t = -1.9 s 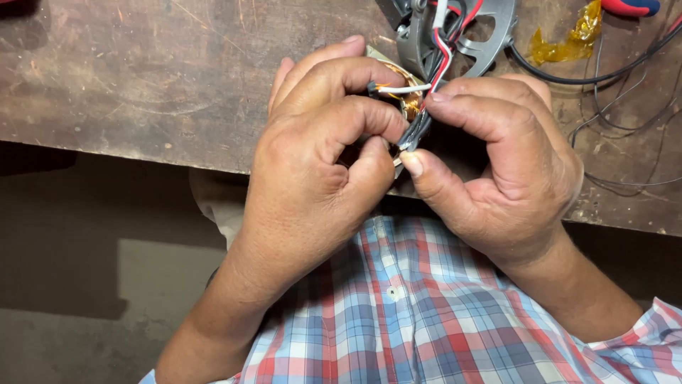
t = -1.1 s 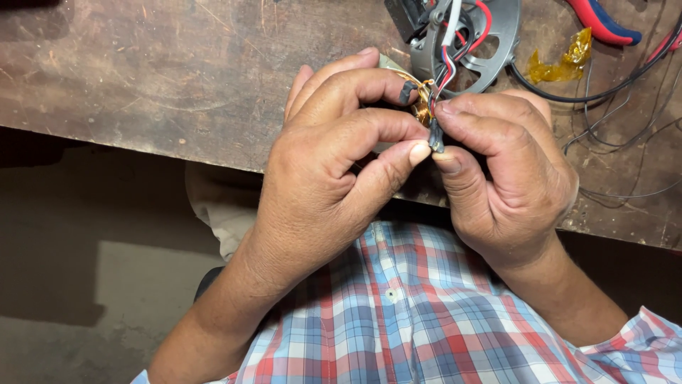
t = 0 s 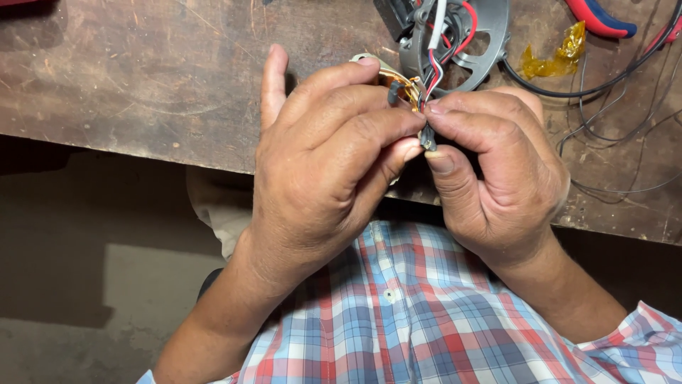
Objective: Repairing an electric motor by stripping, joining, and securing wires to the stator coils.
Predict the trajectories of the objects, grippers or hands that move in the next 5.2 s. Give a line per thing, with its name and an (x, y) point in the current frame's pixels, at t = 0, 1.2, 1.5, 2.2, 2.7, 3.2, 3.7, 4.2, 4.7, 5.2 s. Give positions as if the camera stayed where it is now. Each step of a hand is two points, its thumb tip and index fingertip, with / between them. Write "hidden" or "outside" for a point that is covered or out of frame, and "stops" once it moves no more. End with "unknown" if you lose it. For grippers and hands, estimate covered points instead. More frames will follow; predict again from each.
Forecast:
copper-wound motor stator: (407, 102) (382, 111) (379, 110) (376, 111) (379, 111) (383, 108) (390, 104) (408, 125) (377, 127) (454, 161)
wire bundle with black sleeved ends: (427, 135) (401, 121) (399, 121) (397, 122) (402, 122) (406, 125) (422, 134) (435, 136) (417, 138) (471, 141)
left hand: (413, 142)/(414, 123) (386, 139)/(387, 129) (382, 141)/(386, 129) (380, 139)/(386, 123) (388, 137)/(386, 126) (392, 147)/(388, 135) (413, 154)/(407, 139) (407, 151)/(400, 135) (362, 116)/(369, 53) (445, 192)/(414, 112)
right hand: (440, 155)/(437, 118) (428, 125)/(424, 105) (426, 123)/(412, 109) (418, 128)/(409, 114) (430, 118)/(422, 109) (429, 136)/(433, 108) (439, 155)/(441, 119) (419, 161)/(446, 127) (427, 199)/(459, 122) (465, 197)/(516, 112)

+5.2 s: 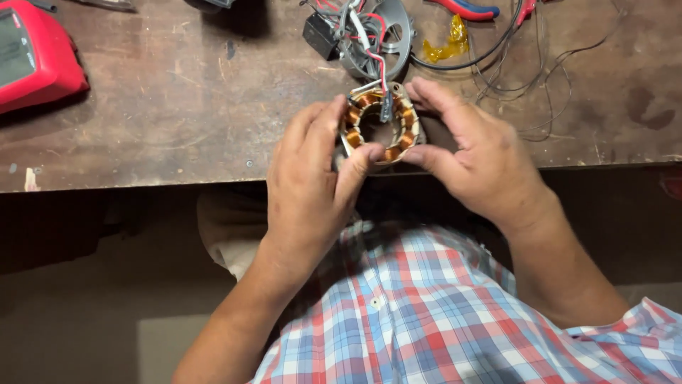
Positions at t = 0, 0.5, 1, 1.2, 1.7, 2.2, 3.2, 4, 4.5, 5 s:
copper-wound motor stator: (380, 126) (396, 126) (394, 115) (383, 111) (378, 98) (375, 106) stops
round gray motor end housing: (377, 36) (375, 28) (317, 74) (300, 88) (296, 48) stops
red and blue wire cutters: (462, 9) (462, 9) (462, 9) (462, 9) (462, 9) (462, 9) (462, 9) (462, 9) (476, 6) (490, 3)
wire bundle with black sleeved ends: (386, 107) (401, 100) (388, 97) (373, 95) (371, 83) (370, 84) (373, 75) (367, 78) stops
left hand: (375, 146)/(339, 97) (338, 78)/(364, 18) (315, 113)/(287, 82) (308, 136)/(274, 106) (371, 112)/(342, 71) (352, 97)/(341, 76) (356, 82)/(344, 80) (352, 89)/(332, 98) (347, 88)/(334, 97) (346, 92)/(333, 98)
right hand: (403, 155)/(416, 80) (383, 183)/(422, 89) (406, 156)/(404, 70) (406, 148)/(381, 68) (377, 97)/(384, 77) (379, 88)/(387, 84) (385, 73)/(385, 67) unknown

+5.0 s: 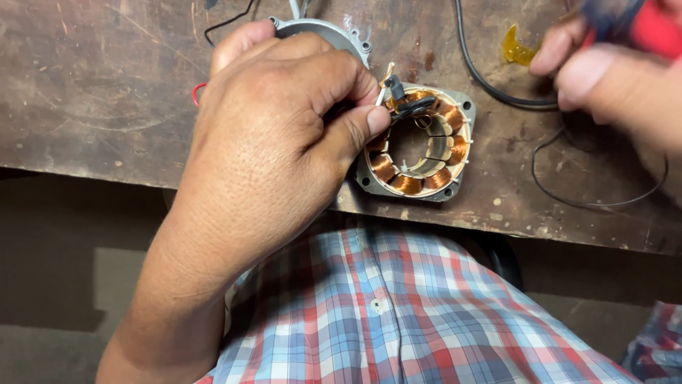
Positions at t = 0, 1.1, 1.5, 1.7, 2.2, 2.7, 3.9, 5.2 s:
red and blue wire cutters: (629, 23) (509, 85) (497, 92) (500, 94) (500, 91) (493, 90) (490, 90) (477, 88)
right hand: (567, 72)/(550, 60) (486, 120)/(524, 77) (476, 123)/(522, 78) (474, 121)/(569, 111) (476, 132)/(577, 108) (471, 121)/(559, 99) (468, 134)/(565, 93) (451, 131)/(541, 96)

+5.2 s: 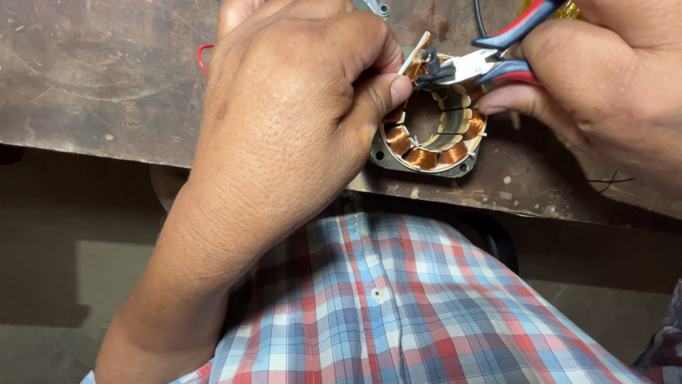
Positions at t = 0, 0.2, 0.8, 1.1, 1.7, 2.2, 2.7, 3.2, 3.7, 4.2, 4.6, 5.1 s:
red and blue wire cutters: (499, 58) (502, 64) (505, 56) (580, 18) stops
wire bundle with black sleeved ends: (435, 76) (436, 76) (438, 77) (435, 76) (448, 90) (457, 106) (472, 108) (464, 109) (453, 107) (452, 111) (460, 113) (462, 122)
left hand: (402, 80)/(377, 89) (401, 79)/(375, 90) (402, 79)/(376, 94) (400, 78)/(373, 90) (394, 89)/(404, 83) (426, 90)/(419, 95) (524, 117)/(467, 130) (474, 111)/(469, 119) (465, 126)/(455, 128) (448, 133)/(441, 136) (441, 125)/(423, 124) (459, 124)/(441, 75)
right hand: (466, 107)/(559, 71) (469, 108)/(562, 71) (485, 102)/(549, 59) (543, 74)/(573, 45) (458, 111)/(469, 63) (447, 101)/(458, 89) (456, 108)/(467, 101) (460, 113)/(468, 110) (460, 106)/(481, 118) (455, 100)/(487, 130) (465, 101)/(486, 121) (463, 116)/(473, 117)

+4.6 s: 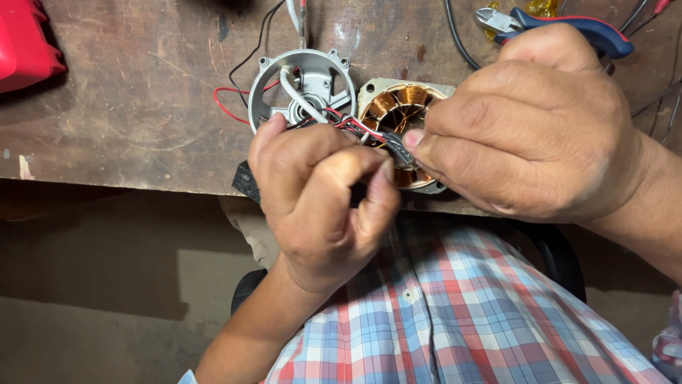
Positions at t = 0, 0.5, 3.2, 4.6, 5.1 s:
wire bundle with black sleeved ends: (397, 148) (403, 155) (412, 125) hidden hidden
left hand: (384, 159)/(376, 158) (386, 162)/(370, 123) unknown
right hand: (402, 137)/(428, 150) (405, 149)/(420, 146) outside/(666, 202) outside outside

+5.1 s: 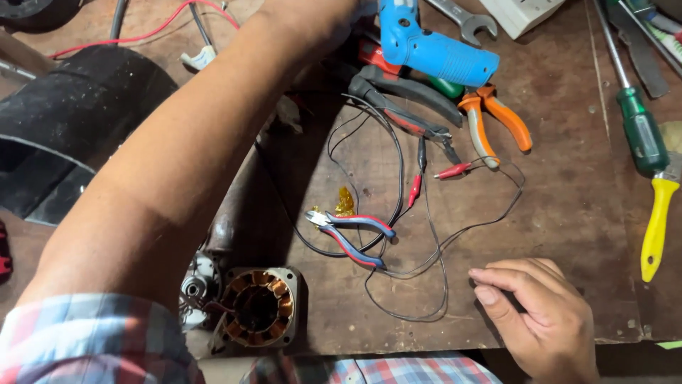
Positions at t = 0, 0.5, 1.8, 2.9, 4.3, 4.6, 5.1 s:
silver craft knife: hidden hidden (324, 345) (326, 357) (318, 366) (309, 334) (298, 319)
wire bundle with black sleeved ends: hidden hidden (242, 320) (246, 318) (240, 332) (234, 337) (253, 324)
right hand: (481, 288)/(476, 278) (499, 271)/(495, 267) (288, 336)/(300, 305) (283, 337)/(295, 323) (276, 337)/(289, 321) (275, 322)/(288, 310) (264, 314)/(278, 305)

